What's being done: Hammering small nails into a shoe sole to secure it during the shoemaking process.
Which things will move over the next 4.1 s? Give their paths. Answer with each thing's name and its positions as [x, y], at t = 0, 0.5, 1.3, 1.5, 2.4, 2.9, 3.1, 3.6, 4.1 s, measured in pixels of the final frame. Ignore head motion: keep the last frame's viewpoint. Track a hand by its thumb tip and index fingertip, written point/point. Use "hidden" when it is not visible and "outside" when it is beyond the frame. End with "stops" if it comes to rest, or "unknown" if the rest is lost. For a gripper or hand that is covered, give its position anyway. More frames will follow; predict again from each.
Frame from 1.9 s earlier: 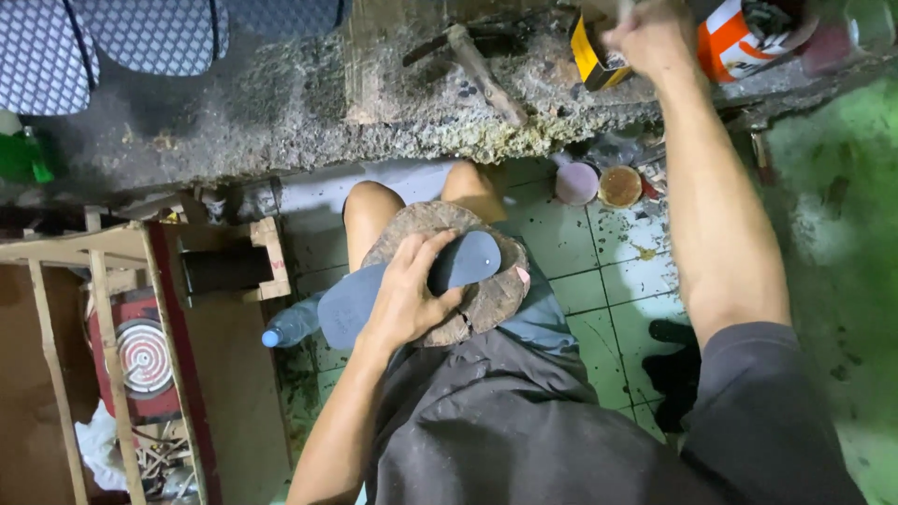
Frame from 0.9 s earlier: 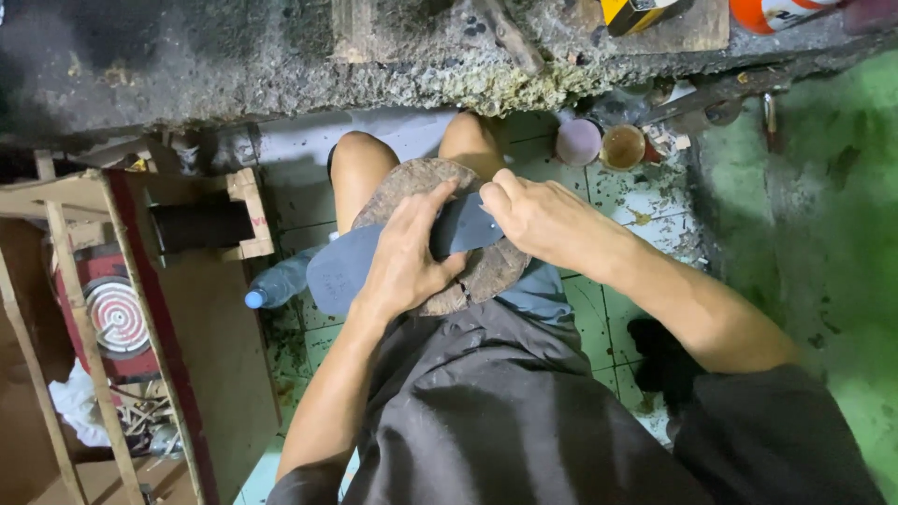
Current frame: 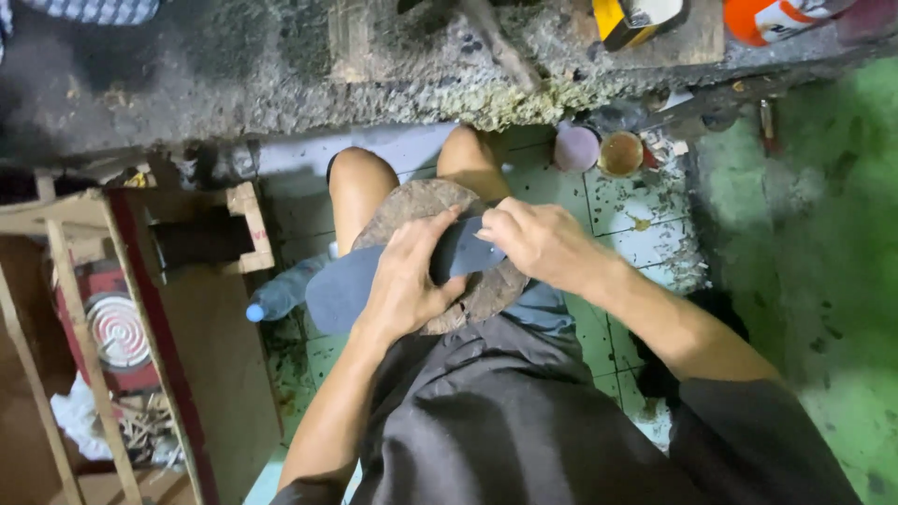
dark blue-grey shoe sole: [397, 272] [404, 268] [407, 271] [404, 270] [402, 272] [405, 272] [411, 269] [415, 259] [416, 261]
wooden-handled hammer: [494, 38] [501, 27] [655, 328] [599, 286] [528, 12] [525, 31] stops
small metal nail: [477, 234] [509, 229] stops
left hand: [459, 272]/[457, 206] [467, 274]/[450, 201] [465, 271]/[445, 190] [463, 271]/[444, 190] [503, 260]/[480, 221] [515, 267]/[493, 199] [475, 268]/[464, 205] [483, 255]/[470, 196] [484, 256]/[472, 198]
right hand: [484, 227]/[485, 220] [483, 41]/[489, 11] [584, 277]/[583, 290] [572, 283]/[579, 281] [498, 31]/[529, 36] outside/[637, 1] outside/[639, 8] outside [636, 2]/outside

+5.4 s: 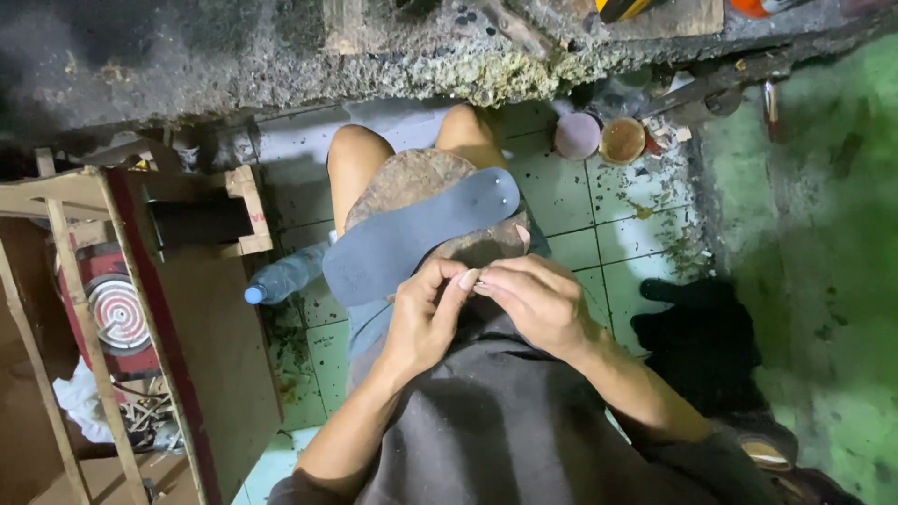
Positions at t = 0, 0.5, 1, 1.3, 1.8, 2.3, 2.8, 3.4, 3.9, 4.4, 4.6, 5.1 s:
dark blue-grey shoe sole: [421, 231] [421, 231] [408, 239] [408, 236] [411, 234] [416, 227] [416, 226] [419, 233] [413, 230] [410, 231] [410, 231] [392, 238]
wooden-handled hammer: [512, 24] [512, 24] [512, 24] [512, 24] [460, 8] [516, 242] [657, 373] outside outside stops
small metal nail: [477, 282] [494, 257] [481, 225] [470, 218] stops
left hand: [471, 274]/[476, 283] [484, 259]/[475, 250] [472, 239]/[447, 170] [469, 235]/[435, 162] [482, 232]/[433, 163] [482, 234]/[433, 165] [484, 231]/[436, 169] [485, 229]/[447, 156] [478, 233]/[455, 161] [481, 240]/[459, 168] [481, 240]/[460, 168] [445, 198]/[455, 207]
right hand: [483, 281]/[478, 271] [502, 260]/[496, 257] [492, 219]/[485, 216] [481, 222]/[467, 200] [473, 41]/[479, 21] [539, 284]/[550, 289] [541, 258]/[557, 267] outside/[544, 8] outside outside [591, 1]/[588, 7] [456, 194]/[446, 188]

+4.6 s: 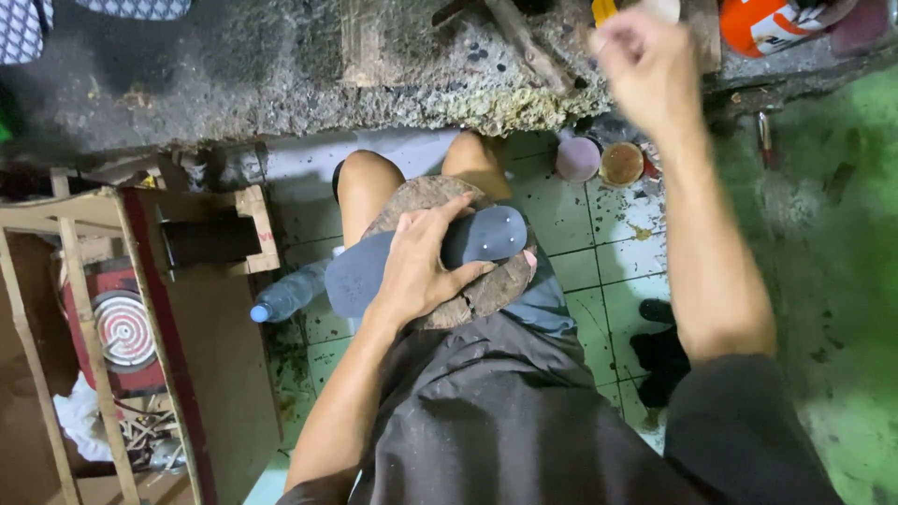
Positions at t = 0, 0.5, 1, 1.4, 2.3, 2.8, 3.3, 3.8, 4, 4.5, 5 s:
dark blue-grey shoe sole: [424, 258] [407, 266] [416, 266] [415, 262] [421, 259] [423, 262] [424, 257] [432, 257] [434, 263] [457, 251] [652, 319]
wooden-handled hammer: [519, 35] [519, 35] [519, 35] [519, 35] [653, 326] [519, 255] [585, 301] [508, 22] [520, 35] stops
small metal nail: hidden [465, 223] [487, 225] [473, 216] [483, 223] [483, 223] [483, 223] [483, 223] [483, 223] hidden hidden
left hand: [492, 267]/[472, 198] [459, 228]/[468, 237] [477, 274]/[459, 199] [482, 266]/[460, 189] [474, 264]/[436, 179] [476, 263]/[443, 174] [475, 258]/[446, 181] [490, 259]/[459, 185] [483, 265]/[452, 193] [502, 274]/[475, 182] [647, 355]/[710, 328]
right hand: [598, 45]/[594, 51] [469, 224]/[460, 218] [495, 224]/[481, 223] [495, 229]/[484, 231] [549, 291]/[556, 281] [525, 271]/[535, 267] [563, 306]/[573, 313] [516, 53]/[539, 19] [494, 161]/[501, 129] [515, 226]/[524, 227] [671, 370]/[664, 359]

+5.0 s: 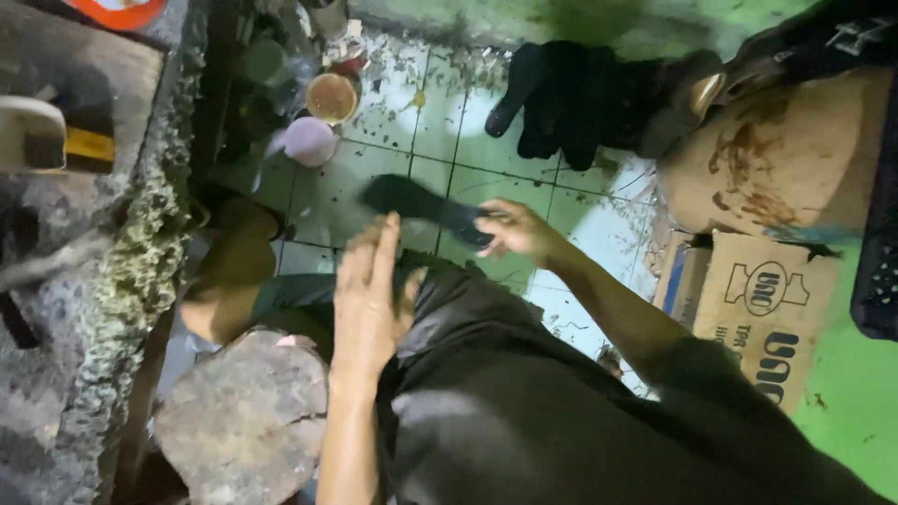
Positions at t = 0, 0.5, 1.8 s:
dark blue-grey shoe sole: [428, 209] [605, 92] hidden
left hand: [414, 280]/[392, 226] [425, 294]/[413, 256] outside
right hand: [479, 220]/[479, 208] [603, 155]/[607, 150] outside

